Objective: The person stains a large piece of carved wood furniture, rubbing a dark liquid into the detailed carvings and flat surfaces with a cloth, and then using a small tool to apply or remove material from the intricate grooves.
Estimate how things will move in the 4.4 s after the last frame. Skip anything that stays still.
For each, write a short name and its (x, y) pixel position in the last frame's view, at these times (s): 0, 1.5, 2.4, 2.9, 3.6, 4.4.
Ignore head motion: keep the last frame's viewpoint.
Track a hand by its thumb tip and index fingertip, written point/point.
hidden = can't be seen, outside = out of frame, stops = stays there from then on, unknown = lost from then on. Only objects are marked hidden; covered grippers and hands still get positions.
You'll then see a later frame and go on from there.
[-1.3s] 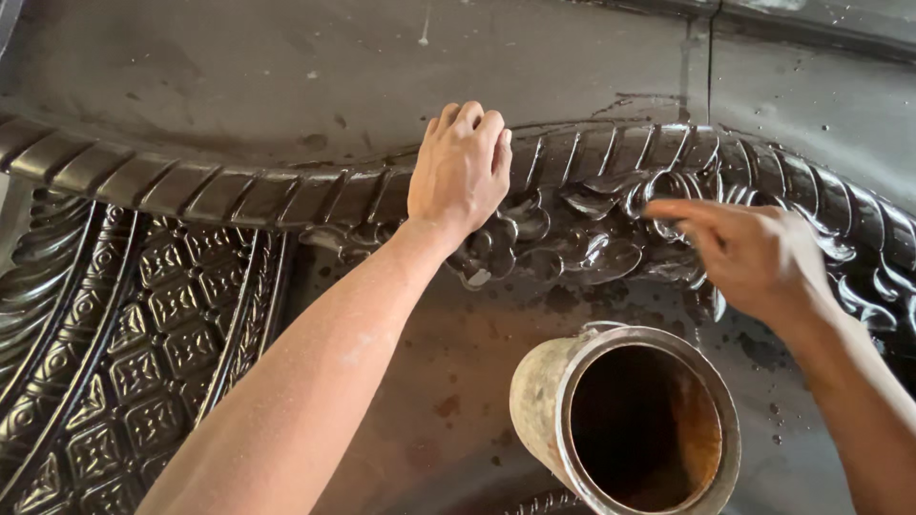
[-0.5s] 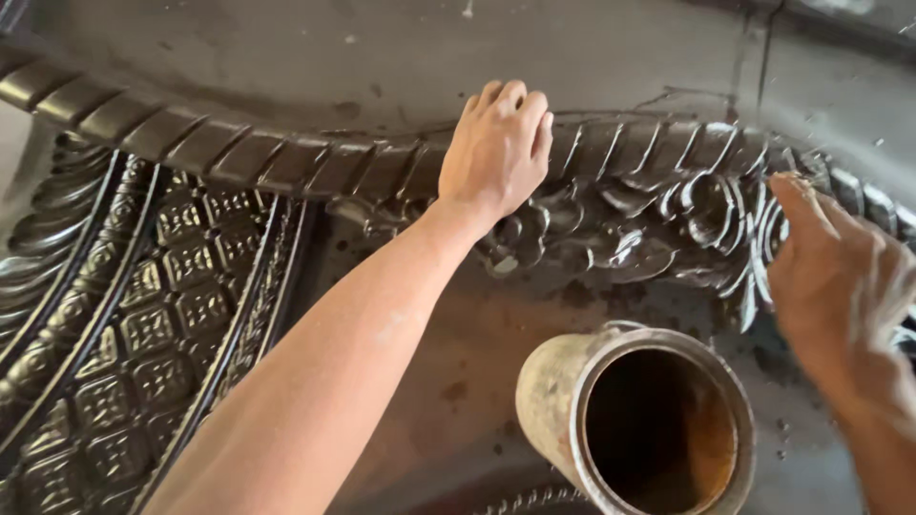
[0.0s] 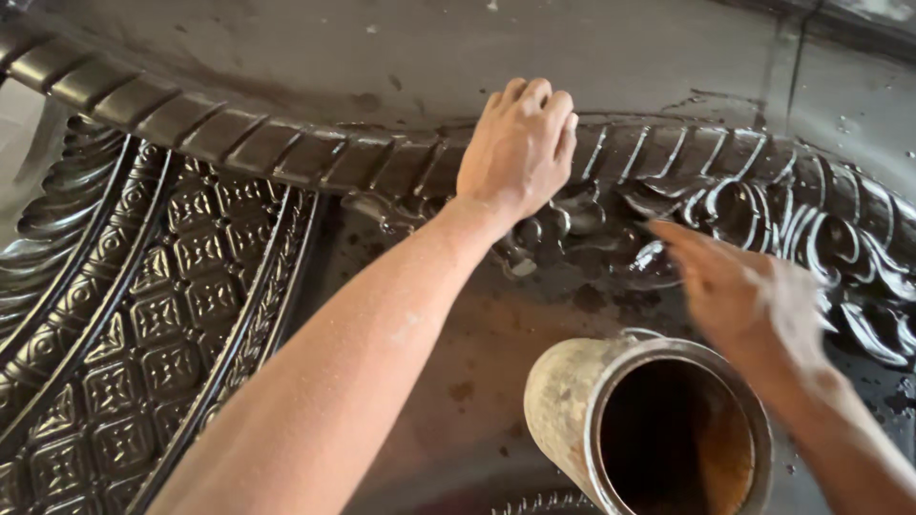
small dark folded rubbing pad: (643, 226) (560, 214) (688, 184) (675, 242) (658, 319) (614, 36)
left hand: (569, 119)/(558, 123) (567, 123)/(557, 123) (573, 116)/(560, 119) (574, 118)/(560, 121) (677, 302)/(663, 273) (617, 128)/(620, 136)
right hand: (676, 260)/(656, 231) (618, 245)/(594, 196) (721, 209)/(723, 163) (708, 269)/(700, 255) (694, 298)/(677, 282) (745, 146)/(799, 116)

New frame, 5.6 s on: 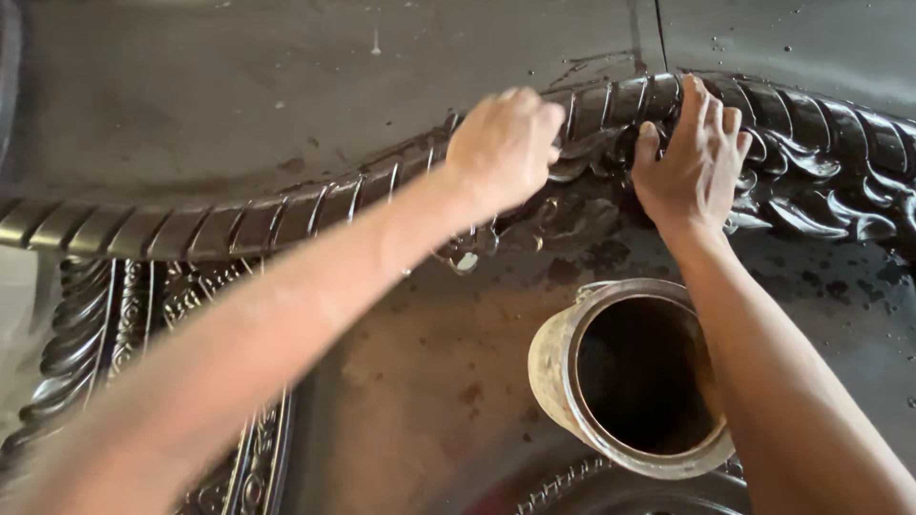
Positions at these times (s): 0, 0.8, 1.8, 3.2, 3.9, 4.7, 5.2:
small dark folded rubbing pad: (517, 69) (439, 151) (387, 57) (442, 172) hidden hidden hidden
left hand: (561, 149)/(544, 129) (504, 180)/(504, 177) (446, 137)/(441, 132) (513, 191)/(510, 192) (486, 160)/(486, 155) (415, 224)/(419, 220) (419, 228)/(407, 224)
right hand: (649, 129)/(693, 77) (635, 111)/(684, 60) (640, 109)/(677, 66) (644, 107)/(678, 62) (637, 121)/(674, 77) (635, 131)/(665, 93) (646, 139)/(668, 100)

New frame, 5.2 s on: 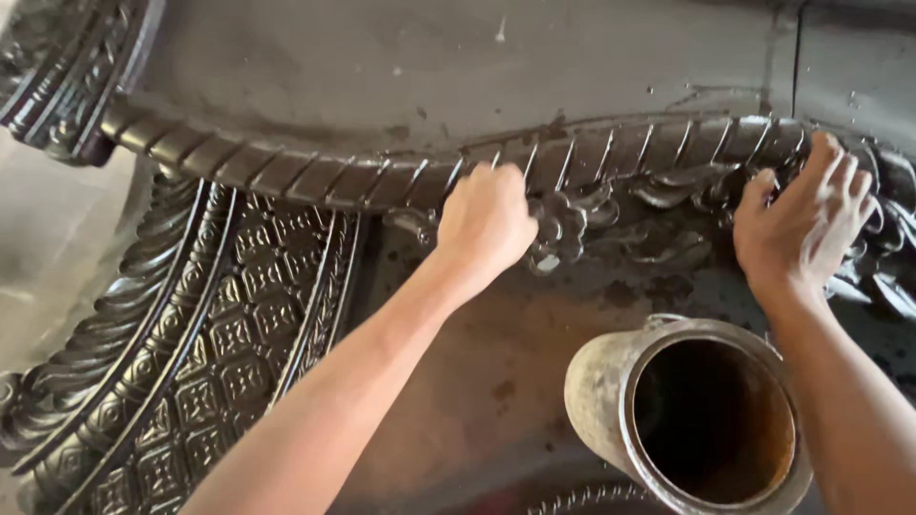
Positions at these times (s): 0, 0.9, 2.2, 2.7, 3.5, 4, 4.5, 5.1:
left hand: (517, 214)/(506, 208) (519, 203)/(520, 207) (597, 202)/(601, 199) (601, 210)/(593, 198) (583, 236)/(605, 227) (608, 240)/(611, 238) (598, 248)/(603, 250) (590, 235)/(597, 233)
right hand: (772, 193)/(810, 157) (774, 203)/(816, 173) (775, 214)/(826, 182) (774, 214)/(821, 182) (776, 216)/(822, 186) (776, 218)/(815, 184) (778, 225)/(814, 189) (775, 228)/(807, 192)

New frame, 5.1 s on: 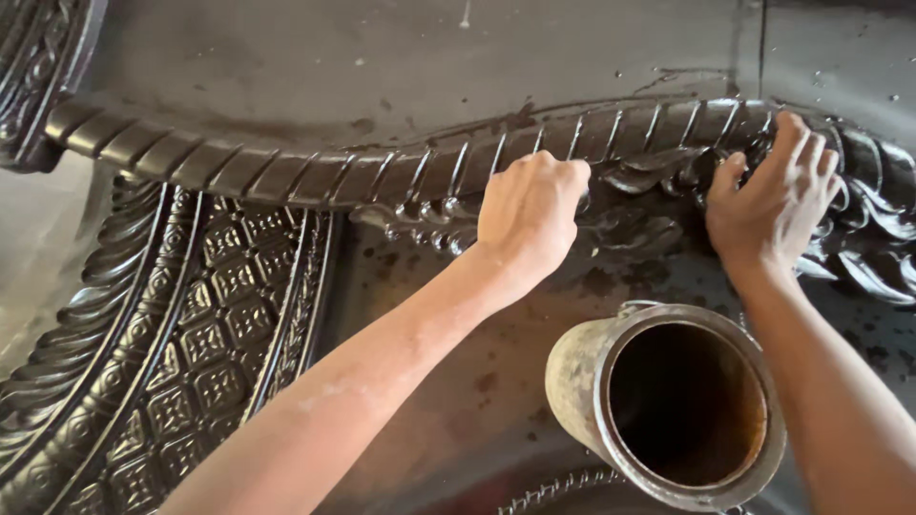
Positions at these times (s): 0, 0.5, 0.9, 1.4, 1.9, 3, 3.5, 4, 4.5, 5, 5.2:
open metal can of dark liquid: (667, 403) (667, 403) (667, 403) (667, 403) (667, 403) (667, 403) (667, 403) (667, 403) (667, 403) (709, 451) (665, 452)
small dark folded rubbing pad: hidden (567, 187) (571, 224) (580, 241) (565, 242) (576, 256) (573, 239) (536, 361) (749, 400) (675, 446) (648, 462)
left hand: (558, 202)/(565, 199) (573, 217)/(578, 210) (566, 260)/(574, 253) (586, 288)/(607, 250) (560, 282)/(581, 253) (585, 306)/(594, 281) (563, 284)/(582, 235) (539, 372)/(555, 326) (700, 444)/(713, 385) (644, 425)/(665, 353) (602, 422)/(623, 353)
right hand: (746, 173)/(778, 133) (742, 172)/(777, 130) (743, 173)/(777, 136) (743, 171)/(765, 145) (743, 169)/(764, 143) (742, 175)/(768, 144) (744, 170)/(769, 137) (760, 171)/(783, 143) (727, 436)/(710, 384) (635, 413)/(618, 374) (611, 448)/(585, 397)

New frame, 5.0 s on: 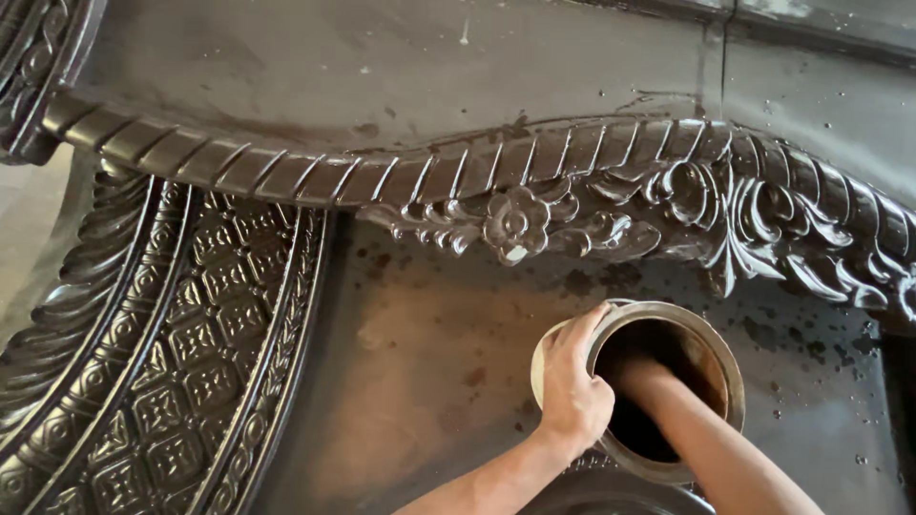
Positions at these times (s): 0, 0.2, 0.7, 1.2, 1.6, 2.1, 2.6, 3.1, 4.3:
open metal can of dark liquid: (640, 389) (604, 391) (495, 401) (496, 414) stops
small dark folded rubbing pad: (611, 385) (590, 403) (541, 444) (533, 228) (528, 204) (533, 202) (570, 231) (559, 240) (560, 216)
left hand: (585, 374)/(601, 307) (550, 373)/(566, 307) (426, 392)/(451, 312) (368, 136)/(381, 125) (373, 134)/(362, 105) (366, 134)/(357, 104) (358, 137)/(352, 112) (358, 131)/(347, 113) (353, 136)/(343, 116)
right hand: (579, 373)/(564, 340) (559, 399)/(535, 358) (586, 468)/(529, 435) (550, 264)/(535, 223) (538, 225)/(530, 188) (530, 256)/(519, 198) (574, 281)/(557, 220) (551, 305)/(555, 227) (550, 299)/(558, 216)

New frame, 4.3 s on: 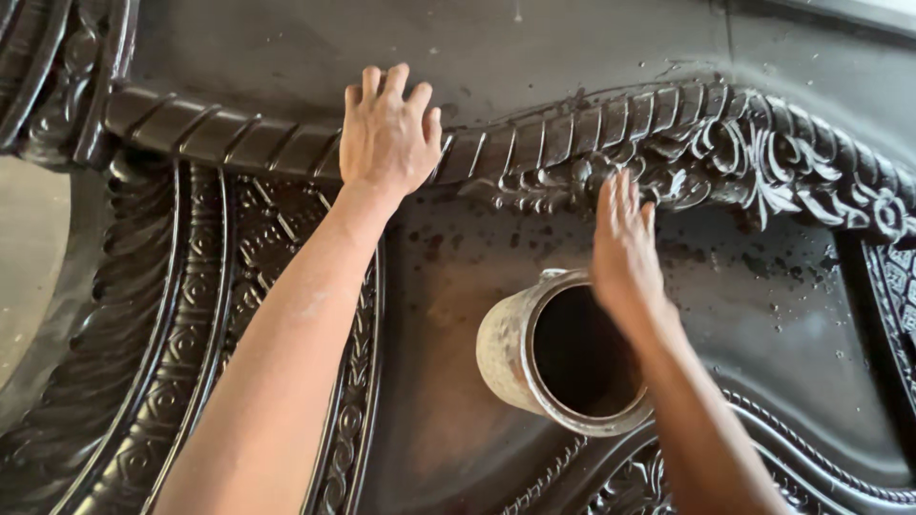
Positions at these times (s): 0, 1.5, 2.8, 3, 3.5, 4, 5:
small dark folded rubbing pad: (618, 177) hidden (585, 185) (614, 186) (638, 170) (632, 188) (633, 203)
left hand: (437, 111)/(423, 92) (443, 109)/(426, 97) (437, 116)/(420, 99) (436, 118)/(419, 104) (434, 117)/(418, 104) (443, 123)/(429, 106) (446, 125)/(431, 111)
right hand: (608, 251)/(616, 178) (591, 282)/(597, 216) (554, 246)/(595, 190) (568, 224)/(615, 173) (608, 214)/(639, 157) (572, 239)/(629, 178) (618, 256)/(651, 187)

